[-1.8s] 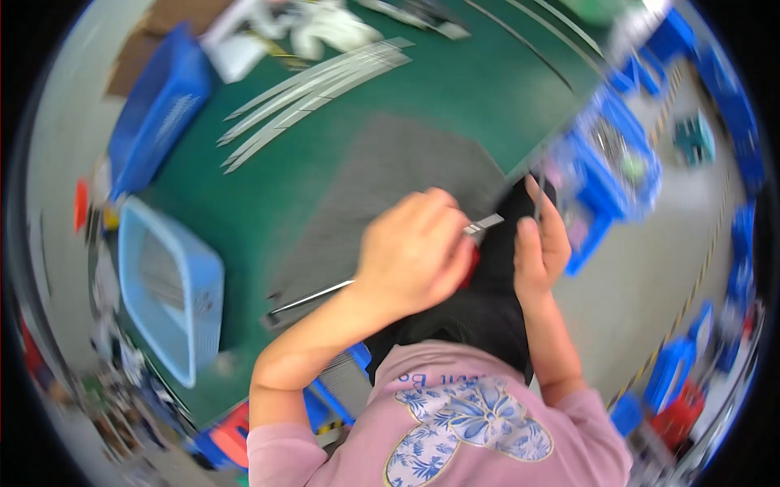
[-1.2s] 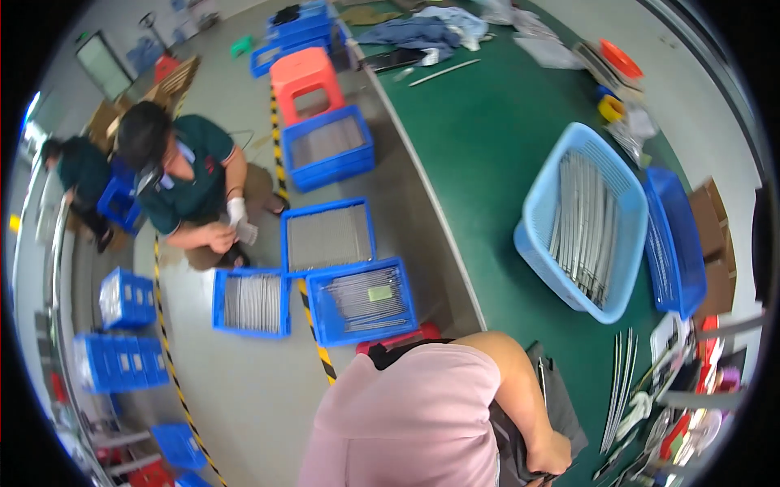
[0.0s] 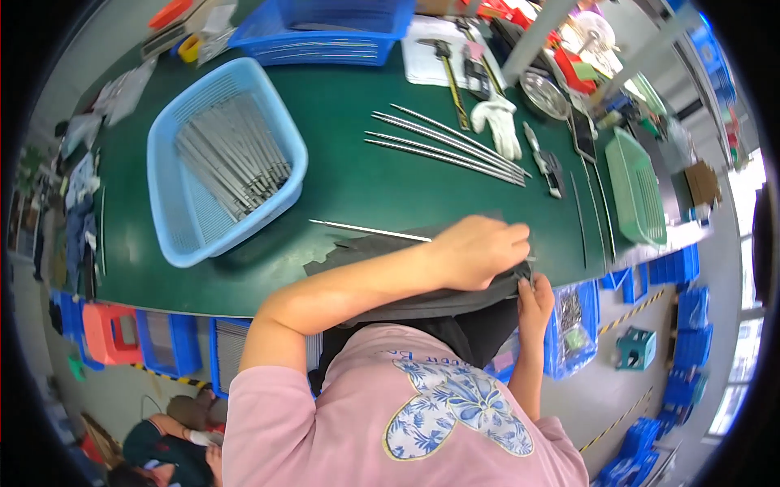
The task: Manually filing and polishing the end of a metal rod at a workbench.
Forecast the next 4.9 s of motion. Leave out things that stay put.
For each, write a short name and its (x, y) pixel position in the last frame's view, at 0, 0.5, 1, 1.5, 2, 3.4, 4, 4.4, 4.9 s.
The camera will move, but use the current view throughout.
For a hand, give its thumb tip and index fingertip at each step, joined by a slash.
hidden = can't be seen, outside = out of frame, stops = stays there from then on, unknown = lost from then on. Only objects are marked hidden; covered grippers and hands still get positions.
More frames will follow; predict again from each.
shiny metal rod: (424, 240) (445, 236) (494, 163) (404, 174) (319, 182) (298, 191) (294, 190) (298, 192) (298, 199)
thin flat hand file: (531, 275) (514, 264) (512, 264) (516, 264) (526, 280) (446, 235) (443, 240) (470, 236) (477, 238)
gray cloth: (414, 270) (440, 290) (422, 267) (425, 272) (417, 271) (426, 265) stops
left hand: (500, 263)/(505, 256) (502, 239)/(509, 234) (504, 181)/(492, 173) (374, 74)/(400, 85) (225, 65)/(239, 65) (199, 74)/(209, 76) (194, 67)/(200, 72) (195, 78)/(200, 71) (190, 82)/(196, 73)
right hand: (520, 279)/(518, 275) (503, 281)/(504, 275) (502, 280)/(504, 274) (504, 281)/(506, 276) (516, 280)/(514, 275) (451, 280)/(427, 288) (428, 286)/(428, 296) (437, 283)/(440, 284) (436, 289)/(442, 283)

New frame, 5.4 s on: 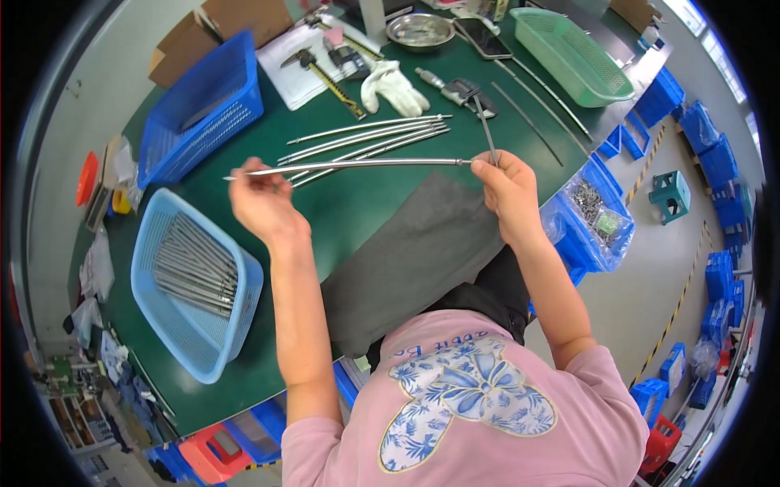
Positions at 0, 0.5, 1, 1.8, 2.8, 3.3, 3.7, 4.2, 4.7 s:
shiny metal rod: (351, 164) (366, 162) (364, 146) hidden hidden hidden hidden hidden hidden
shiny metal rod: hidden hidden hidden hidden hidden (204, 283) (176, 269) (416, 254) (417, 268)
thin flat hand file: (486, 131) (453, 117) (513, 181) (513, 202) (535, 182) (516, 214) (502, 234) (525, 239) (489, 273)
gray cloth: (412, 258) (412, 258) (411, 254) (423, 251) (412, 241) (411, 242) (441, 217) stops
left hand: (235, 169)/(256, 158) (281, 184)/(301, 187) (323, 134)/(335, 148) (355, 305)/(351, 278) (207, 270)/(196, 259) (219, 284)/(218, 268) (151, 248)/(145, 236) (450, 249)/(471, 231) (458, 257)/(462, 248)
right hand: (474, 166)/(472, 168) (451, 131)/(457, 131) (508, 200)/(509, 202) (501, 224)/(505, 226) (527, 202)/(520, 191) (508, 225)/(504, 216) (496, 231)/(496, 220) (526, 269)/(523, 252) (494, 306)/(494, 280)

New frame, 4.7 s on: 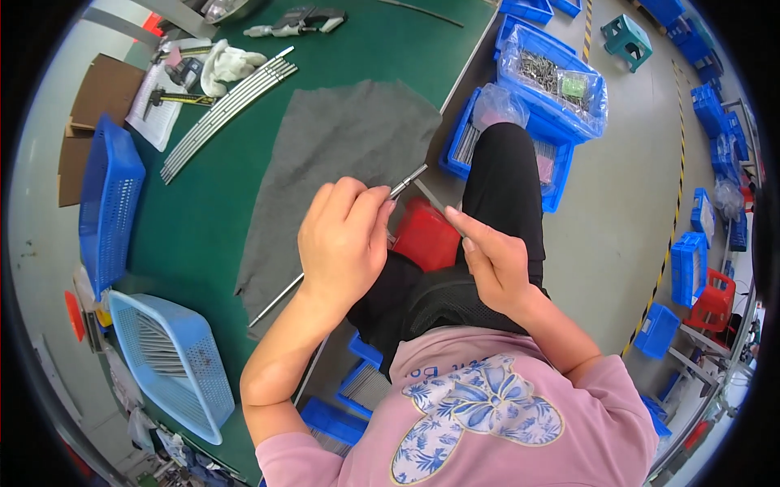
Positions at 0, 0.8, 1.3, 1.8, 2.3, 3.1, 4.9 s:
thin flat hand file: (439, 205) (430, 204) (438, 170) (470, 153) (464, 161) (425, 199) (418, 188)
right hand: (466, 241)/(447, 211) (462, 241)/(439, 208) (464, 221)/(451, 174) (493, 191)/(473, 155) (486, 205)/(472, 169) (460, 240)/(429, 204) (443, 229)/(421, 195)

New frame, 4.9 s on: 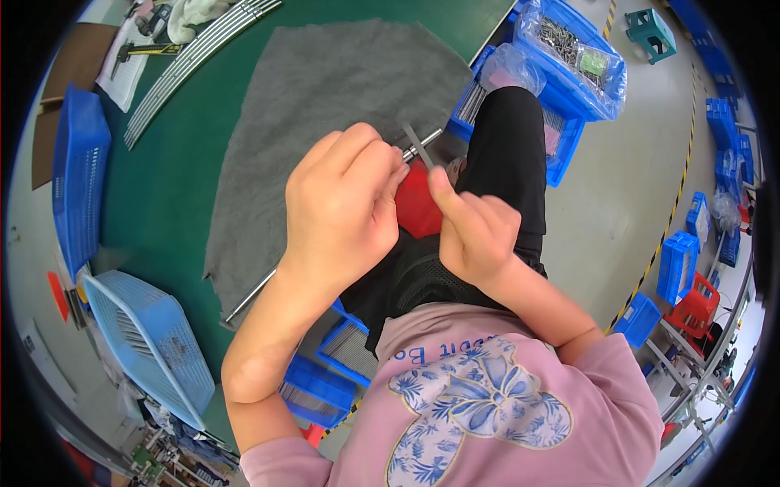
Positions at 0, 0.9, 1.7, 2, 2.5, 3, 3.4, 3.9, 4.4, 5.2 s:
thin flat hand file: (423, 153) (411, 135) (434, 157) (432, 157) (421, 152) (403, 136) (435, 184) (438, 177) (398, 134) (433, 171)
right hand: (447, 204)/(427, 164) (444, 206)/(423, 162) (485, 223)/(447, 181) (481, 222)/(445, 177) (462, 214)/(434, 170) (445, 196)/(424, 162) (467, 230)/(451, 197) (469, 229)/(452, 195) (453, 206)/(415, 157) (483, 234)/(448, 183)

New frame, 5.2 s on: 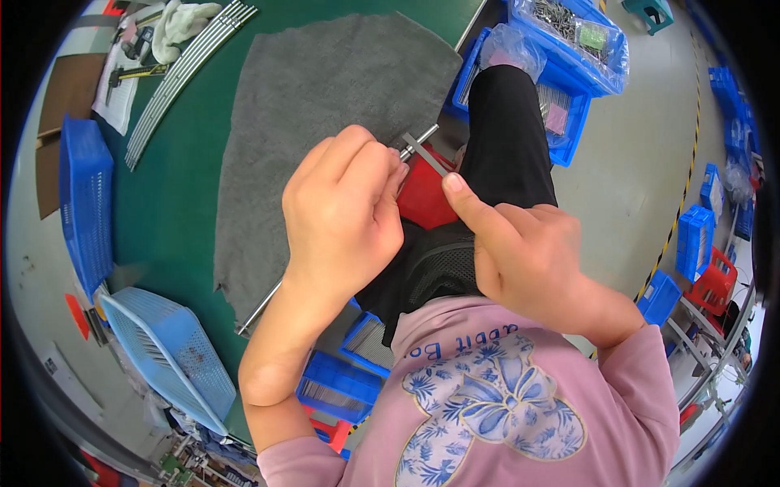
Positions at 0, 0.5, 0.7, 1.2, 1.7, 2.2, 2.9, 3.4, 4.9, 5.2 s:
thin flat hand file: (431, 161) (405, 137) (391, 123) (441, 177) (450, 176) (391, 130) (397, 132) (406, 136) (448, 182) (447, 185)
right hand: (490, 222)/(446, 172) (474, 206)/(423, 156) (460, 190)/(405, 134) (497, 237)/(462, 192) (495, 228)/(470, 192) (456, 199)/(412, 150) (470, 200)/(418, 150) (472, 202)/(423, 154) (477, 220)/(463, 194) (476, 223)/(462, 197)

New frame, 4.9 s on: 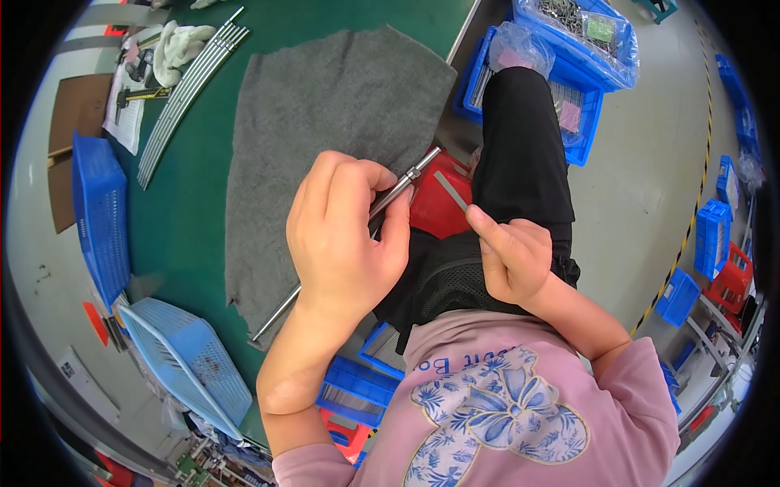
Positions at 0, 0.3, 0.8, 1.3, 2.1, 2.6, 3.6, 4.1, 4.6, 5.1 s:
shiny metal rod: (346, 239) (343, 239) (341, 239) (339, 234) (339, 239) (338, 239) (343, 238) (345, 246) (329, 247) (337, 250)
thin flat hand file: (455, 195) (454, 198) (451, 201) (451, 199) (421, 169) (395, 146) (434, 183) (419, 181) (402, 163) (421, 145)
left hand: (398, 190)/(385, 189) (398, 189)/(383, 192) (398, 187)/(379, 190) (391, 187)/(382, 186) (393, 182)/(389, 185) (393, 179)/(388, 184) (395, 184)/(390, 187) (393, 193)/(387, 199) (382, 185)/(380, 198) (415, 176)/(404, 179)
right hand: (486, 232)/(470, 207) (484, 235)/(468, 211) (482, 236)/(466, 212) (483, 236)/(468, 211) (468, 223)/(433, 187) (457, 204)/(413, 167) (449, 204)/(426, 178) (427, 199)/(409, 185) (425, 192)/(407, 176) (452, 179)/(424, 160)

